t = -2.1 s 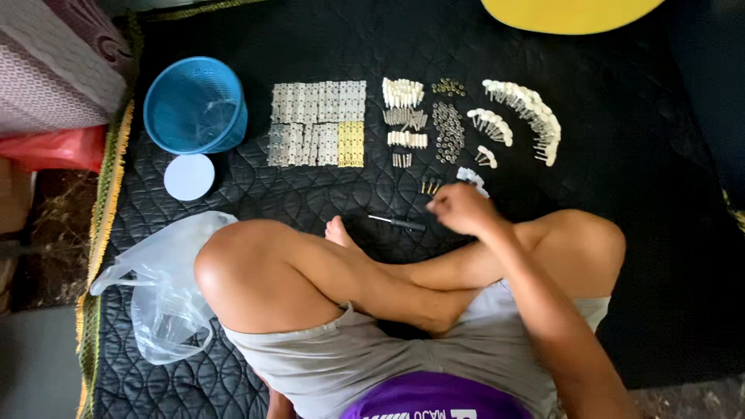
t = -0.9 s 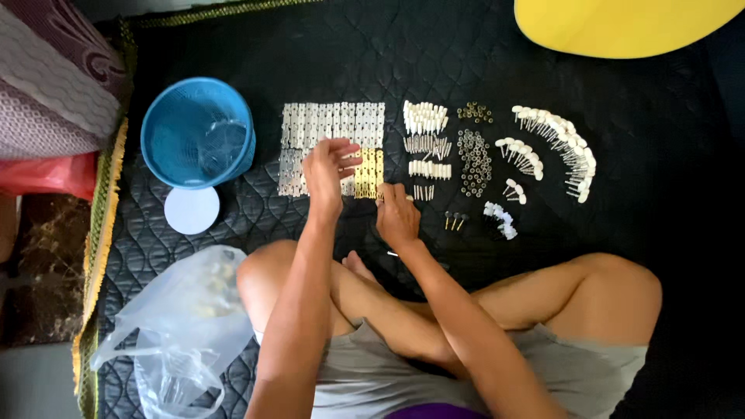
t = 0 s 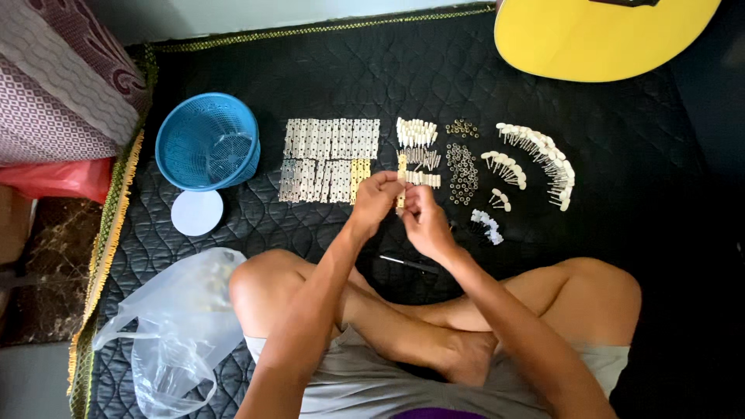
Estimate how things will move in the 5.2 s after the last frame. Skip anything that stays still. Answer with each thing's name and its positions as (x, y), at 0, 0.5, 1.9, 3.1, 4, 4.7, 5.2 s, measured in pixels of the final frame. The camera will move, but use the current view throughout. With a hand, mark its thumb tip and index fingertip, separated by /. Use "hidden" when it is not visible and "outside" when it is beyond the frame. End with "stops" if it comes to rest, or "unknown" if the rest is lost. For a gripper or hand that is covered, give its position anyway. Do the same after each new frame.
gold tuner mounting plate: (402, 183) (432, 214) (430, 208) (430, 212) (420, 205) (420, 211) (420, 217)
left hand: (404, 185)/(405, 179) (436, 205)/(439, 199) (426, 201)/(434, 198) (427, 204)/(432, 197) (415, 193)/(423, 194) (414, 203)/(421, 199) (414, 206)/(417, 199)
right hand: (401, 212)/(407, 195) (428, 242)/(430, 231) (426, 232)/(422, 229) (425, 234)/(421, 232) (497, 223)/(499, 211) (498, 230)/(496, 224) (504, 223)/(495, 214)

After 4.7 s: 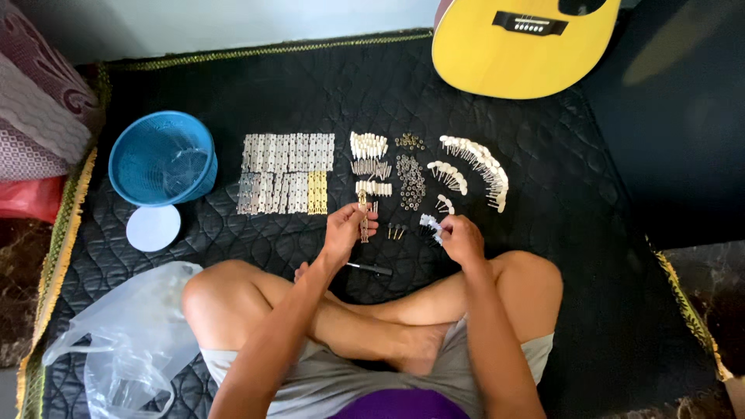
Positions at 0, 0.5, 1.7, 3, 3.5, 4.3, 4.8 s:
gold tuner mounting plate: (363, 216) (360, 223) (382, 209) (374, 216) (372, 222) (378, 206) (367, 230)
tuning peg with pearly white button: hidden (441, 225) (394, 207) (385, 219) (383, 228) hidden hidden
left hand: (363, 210)/(370, 206) (362, 213)/(365, 207) (378, 213)/(393, 221) (368, 214)/(387, 243) (362, 217)/(378, 244) (371, 202)/(385, 230) (364, 229)/(373, 255)
right hand: (443, 232)/(441, 227) (447, 225)/(440, 217) (395, 208)/(392, 203) (388, 215)/(378, 217) (383, 223)/(378, 222) (387, 213)/(382, 213) (379, 244)/(373, 229)

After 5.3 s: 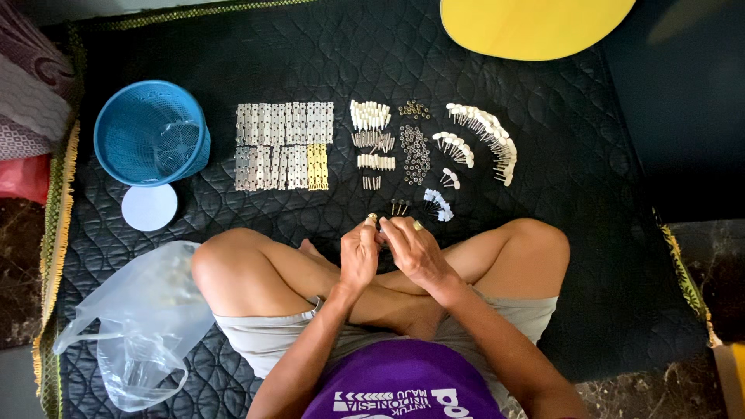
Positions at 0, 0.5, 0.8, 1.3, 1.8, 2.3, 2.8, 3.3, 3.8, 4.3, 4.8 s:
gold tuner mounting plate: (372, 221) (373, 221) (374, 221) (372, 220) (372, 217) (370, 220) (373, 216) (379, 211) (372, 209) (345, 173) (355, 178)
left hand: (371, 222)/(381, 245) (371, 222)/(383, 245) (373, 221)/(382, 244) (371, 222)/(381, 245) (369, 220)/(382, 241) (368, 222)/(380, 242) (370, 218)/(382, 238) (373, 218)/(387, 224) (367, 214)/(381, 217) (344, 161)/(346, 163) (352, 169)/(358, 163)
right hand: (386, 231)/(379, 221) (386, 229)/(380, 221) (387, 231)/(381, 223) (383, 228)/(379, 219) (384, 228)/(378, 218) (384, 222)/(387, 234) (385, 222)/(386, 232) (390, 215)/(391, 228) (385, 212)/(386, 225) (397, 167)/(396, 157) (396, 172)/(396, 159)

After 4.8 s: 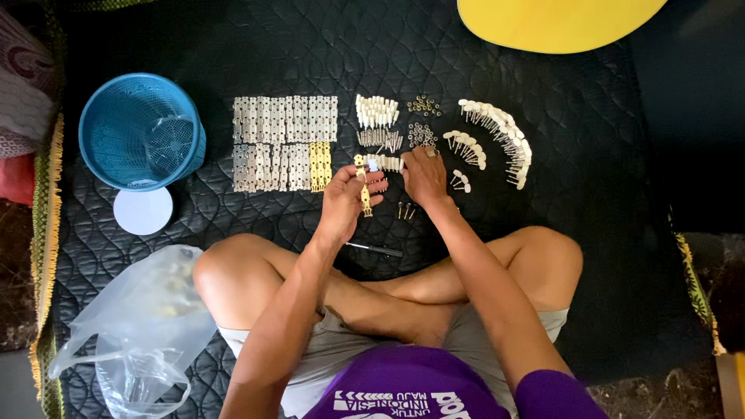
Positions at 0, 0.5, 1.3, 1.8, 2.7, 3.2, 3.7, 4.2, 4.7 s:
gold tuner mounting plate: (363, 186) (359, 187) (380, 216) (385, 223) (385, 224) (387, 228) (390, 231) (390, 233) (389, 239)
tuning peg with pearly white button: (371, 164) (370, 167) (393, 199) (399, 210) (399, 205) (404, 211) (407, 218) (403, 219) (397, 225)
small white tuner post: hidden (402, 175) (396, 189) hidden hidden hidden hidden hidden hidden
left hand: (361, 177)/(366, 170) (359, 178)/(367, 172) (383, 202)/(384, 197) (392, 211)/(390, 206) (391, 212)/(388, 200) (395, 219)/(397, 204) (402, 223)/(403, 208) (399, 225)/(406, 205) (393, 231)/(405, 208)
right hand: (404, 173)/(404, 160) (404, 178)/(406, 175) (402, 192)/(404, 185) (395, 207)/(392, 196) (398, 204)/(395, 189) (395, 208)/(394, 199) (400, 212)/(397, 203) (402, 213)/(400, 202) (398, 219)/(398, 210)

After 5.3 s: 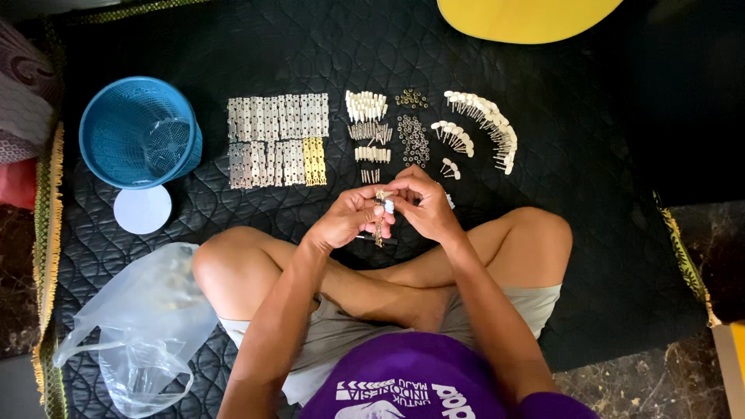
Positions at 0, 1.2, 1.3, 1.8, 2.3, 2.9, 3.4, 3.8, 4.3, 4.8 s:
gold tuner mounting plate: (380, 218) (365, 193) (364, 192) (347, 181) (335, 172) (332, 172) (334, 172) (332, 172) (348, 181) (378, 207)
tuning peg with pearly white button: (388, 206) (377, 176) (375, 173) (352, 159) (336, 148) (333, 148) (335, 148) (335, 148) (354, 161) (393, 190)
left hand: (383, 211)/(394, 189) (372, 182)/(369, 175) (369, 180)/(366, 173) (349, 169)/(345, 162) (332, 158)/(324, 155) (329, 158)/(325, 155) (330, 159)/(325, 155) (331, 159)/(326, 155) (346, 169)/(342, 162) (382, 195)/(382, 185)
right hand: (387, 199)/(386, 189) (391, 149)/(390, 150) (393, 144)/(393, 144) (390, 138)/(391, 126) (388, 138)/(391, 125) (388, 141)/(393, 133) (388, 143)/(391, 137) (386, 143)/(388, 139) (386, 142)/(386, 140) (400, 195)/(397, 187)

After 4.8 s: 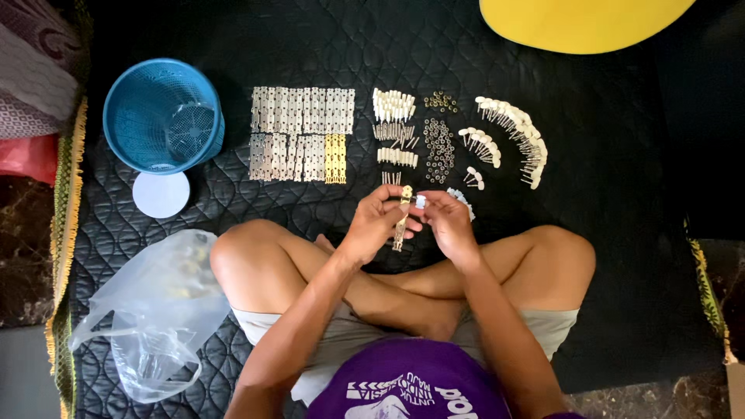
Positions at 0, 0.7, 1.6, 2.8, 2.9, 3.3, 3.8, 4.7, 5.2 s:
gold tuner mounting plate: (402, 218) (402, 240) (404, 238) (403, 230) (402, 227) (397, 218) (395, 215) (394, 223) (393, 235)
tuning peg with pearly white button: (419, 201) (418, 224) (419, 224) (418, 216) (415, 212) (410, 202) (408, 200) (404, 207) hidden
small brass gear: hidden hidden hidden hidden hidden hidden (452, 107) (397, 201) (398, 215)
left hand: (407, 206)/(408, 195) (409, 229)/(410, 222) (413, 227)/(408, 218) (408, 221)/(411, 208) (407, 216)/(410, 205) (399, 207)/(400, 195) (398, 204)/(399, 193) (395, 212)/(397, 199) (395, 220)/(399, 208)
right hand: (423, 204)/(420, 195) (412, 217)/(408, 211) (410, 218)/(409, 210) (437, 181)/(433, 170) (454, 149)/(449, 141) (452, 112)/(454, 108) (455, 110)/(458, 112) (406, 199)/(401, 196) (404, 208)/(397, 210)

